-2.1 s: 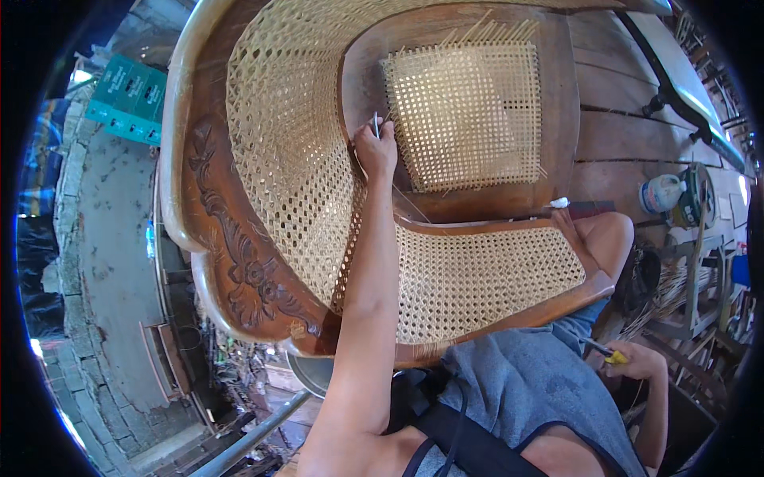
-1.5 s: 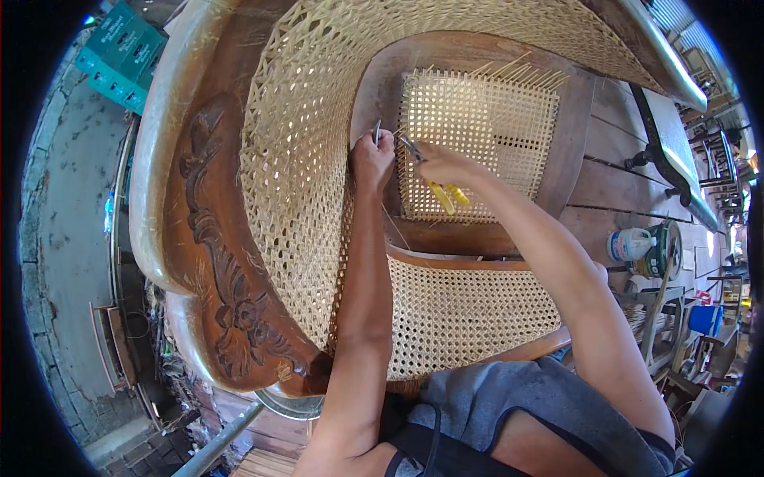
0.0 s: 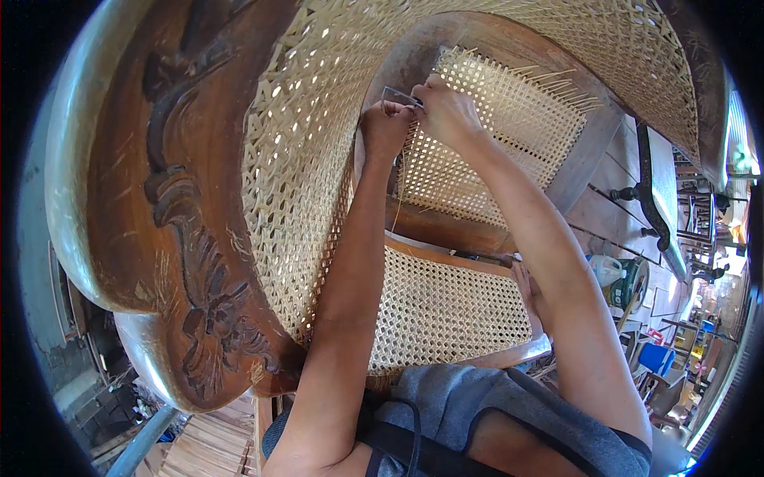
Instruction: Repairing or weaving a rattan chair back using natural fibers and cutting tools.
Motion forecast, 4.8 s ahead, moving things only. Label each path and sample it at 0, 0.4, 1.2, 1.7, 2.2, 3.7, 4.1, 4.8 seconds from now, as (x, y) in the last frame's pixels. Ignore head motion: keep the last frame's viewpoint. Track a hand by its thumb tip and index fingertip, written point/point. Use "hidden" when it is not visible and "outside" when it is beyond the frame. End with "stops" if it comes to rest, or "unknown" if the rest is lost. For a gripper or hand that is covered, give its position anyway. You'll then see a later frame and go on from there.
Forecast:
yellow-handled snips: (415, 103) (419, 101) (419, 93) (552, 179) (648, 316) (612, 331) (606, 331) (610, 339)
slim metal weaving tool: hidden hidden (383, 114) (513, 181) (558, 269) (574, 280) (567, 289) hidden
long thin rattan strand: (400, 191) (401, 192) (397, 201) (484, 246) (615, 296) (615, 307) (599, 314) (605, 323)
left hand: (410, 107)/(402, 115) (414, 104)/(403, 115) (396, 110)/(398, 110) (527, 203)/(522, 209) (559, 294)/(558, 288) (570, 308)/(571, 301) (567, 314)/(566, 308) (546, 261)/(533, 248)
right hand: (424, 111)/(420, 99) (426, 107)/(425, 98) (421, 97)/(424, 92) (549, 185)/(549, 188) (664, 301)/(657, 296) (625, 320)/(626, 305) (614, 318)/(612, 314) (617, 323)/(614, 325)

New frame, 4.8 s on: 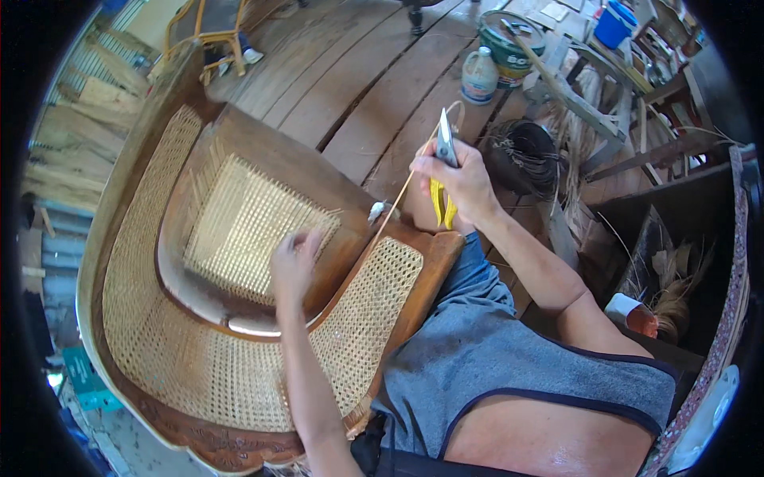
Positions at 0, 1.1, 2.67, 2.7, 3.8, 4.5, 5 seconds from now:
yellow-handled snips: (444, 169) (460, 152) (462, 220) (463, 218) hidden (476, 289) (476, 289)
slim metal weaving tool: hidden (380, 181) (383, 215) (382, 215) (263, 261) (255, 267) (226, 264)
long thin rattan strand: (407, 182) (430, 149) (337, 286) (335, 284) (291, 233) (285, 297) (284, 328)
left hand: (322, 240)/(314, 245) (411, 176)/(415, 168) (415, 210)/(418, 214) (413, 210)/(416, 214) (277, 251)/(280, 244) (248, 255)/(251, 249) (218, 275)/(221, 276)
right hand: (419, 158)/(424, 160) (431, 146)/(435, 144) (451, 231)/(448, 226) (452, 230)/(451, 226) outside (266, 274)/(262, 251) (230, 260)/(235, 256)

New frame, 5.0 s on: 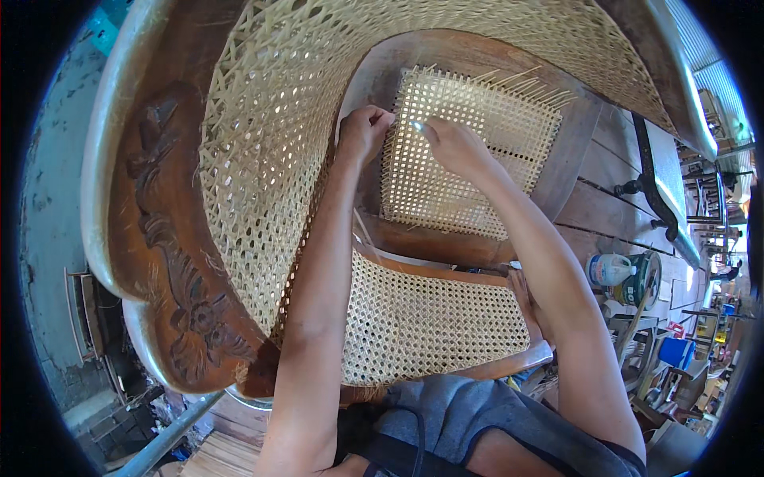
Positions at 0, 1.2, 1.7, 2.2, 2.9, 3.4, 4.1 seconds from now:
slim metal weaving tool: (420, 126) (450, 139) (452, 140) (454, 141) (454, 136) hidden hidden
long thin rattan strand: (364, 229) hidden (380, 212) hidden hidden hidden (358, 148)
left hand: (391, 114)/(385, 116) (398, 117)/(391, 120) (425, 99)/(428, 95) (388, 108)/(386, 109) (404, 114)/(399, 108) (397, 115)/(397, 111) (428, 98)/(431, 94)
right hand: (433, 134)/(433, 136) (421, 117)/(427, 121) (458, 88)/(471, 99) (423, 114)/(434, 121) (420, 114)/(439, 126) (478, 75)/(486, 78) (451, 92)/(465, 99)

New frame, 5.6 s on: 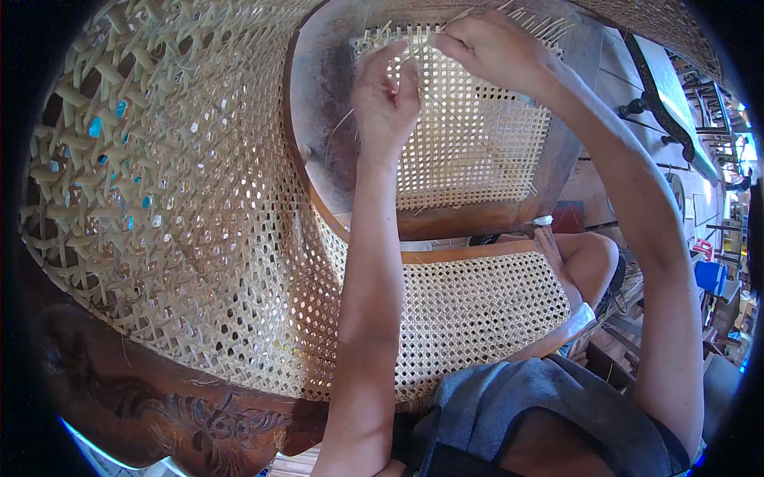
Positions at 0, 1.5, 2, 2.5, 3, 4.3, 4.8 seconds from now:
slim metal weaving tool: hidden hidden hidden (458, 84) (470, 90) (489, 82) (483, 81)
long thin rattan strand: (339, 125) (337, 135) (347, 131) (341, 165) (342, 154) (345, 138) (346, 130)
left hand: (401, 62)/(399, 53) (419, 47)/(416, 48) (443, 27)/(439, 31) (382, 67)/(384, 75) (381, 65)/(381, 74) (400, 54)/(400, 60) (402, 61)/(402, 60)
right hand: (446, 39)/(450, 36) (439, 25)/(456, 29) (467, 20)/(484, 21) (429, 63)/(439, 64) (417, 66)/(417, 56) (436, 51)/(441, 53) (421, 47)/(440, 47)

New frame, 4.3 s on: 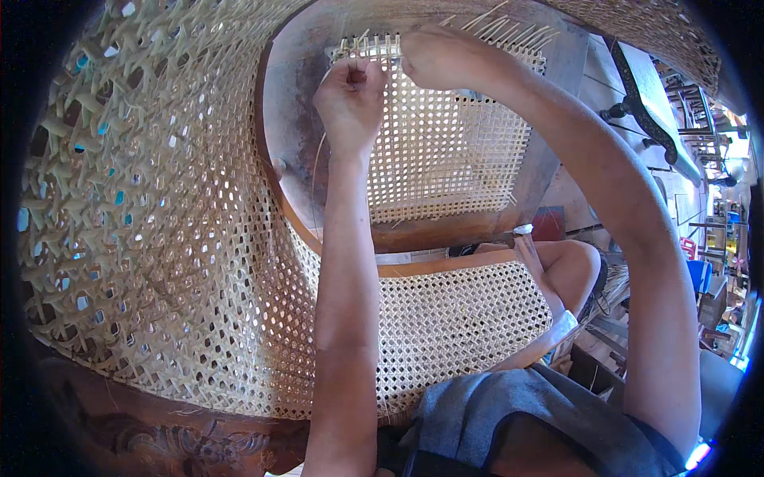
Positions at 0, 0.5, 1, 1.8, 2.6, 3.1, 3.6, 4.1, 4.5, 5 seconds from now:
slim metal weaving tool: (468, 93) (462, 93) (503, 91) (469, 73) (467, 103) (475, 106) (476, 106) (478, 106) (488, 120) (501, 141)
left hand: (377, 65)/(376, 71) (378, 72)/(379, 71) (399, 46)/(403, 52) (392, 57)/(392, 62) (398, 46)/(401, 57) (392, 47)/(394, 58) (399, 48)/(396, 54) (397, 47)/(397, 50) (399, 52)/(399, 50) (400, 64)/(378, 51)
right hand: (413, 61)/(419, 63) (398, 57)/(418, 57) (425, 39)/(446, 51) (419, 56)/(427, 61) (416, 59)/(426, 67) (417, 58)/(427, 66) (415, 58)/(428, 65) (420, 60)/(429, 66) (428, 54)/(439, 58) (431, 25)/(449, 48)

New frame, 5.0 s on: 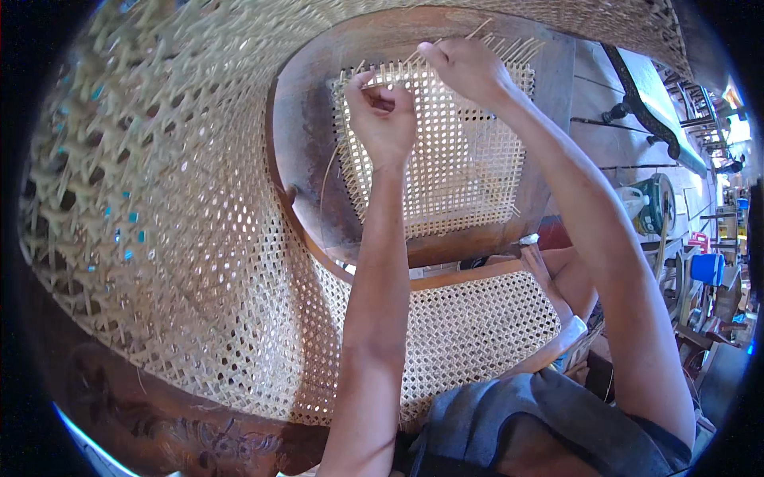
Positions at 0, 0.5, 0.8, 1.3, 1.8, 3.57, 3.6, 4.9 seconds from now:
yellow-handled snips: hidden hidden hidden hidden (617, 353) (540, 374) (540, 374) hidden
slim metal weaving tool: (496, 154) (510, 175) (393, 128) (390, 87) (320, 137) (319, 151) (316, 151) (321, 164)
long thin rattan strand: (327, 173) (325, 177) (325, 177) (325, 177) hidden (357, 252) (356, 255) (335, 174)
left hand: (396, 88)/(375, 77) (521, 191)/(522, 181) (408, 135)/(414, 153) (390, 88)/(406, 109) (346, 132)/(345, 149) (329, 148)/(335, 152) (327, 151)/(333, 156) (337, 159)/(338, 168)
right hand: (421, 49)/(442, 68) (515, 154)/(515, 153) (554, 351)/(559, 347) (536, 368)/(544, 350) (604, 371)/(598, 339) (559, 371)/(552, 350) (555, 365)/(547, 348) (353, 141)/(351, 134)

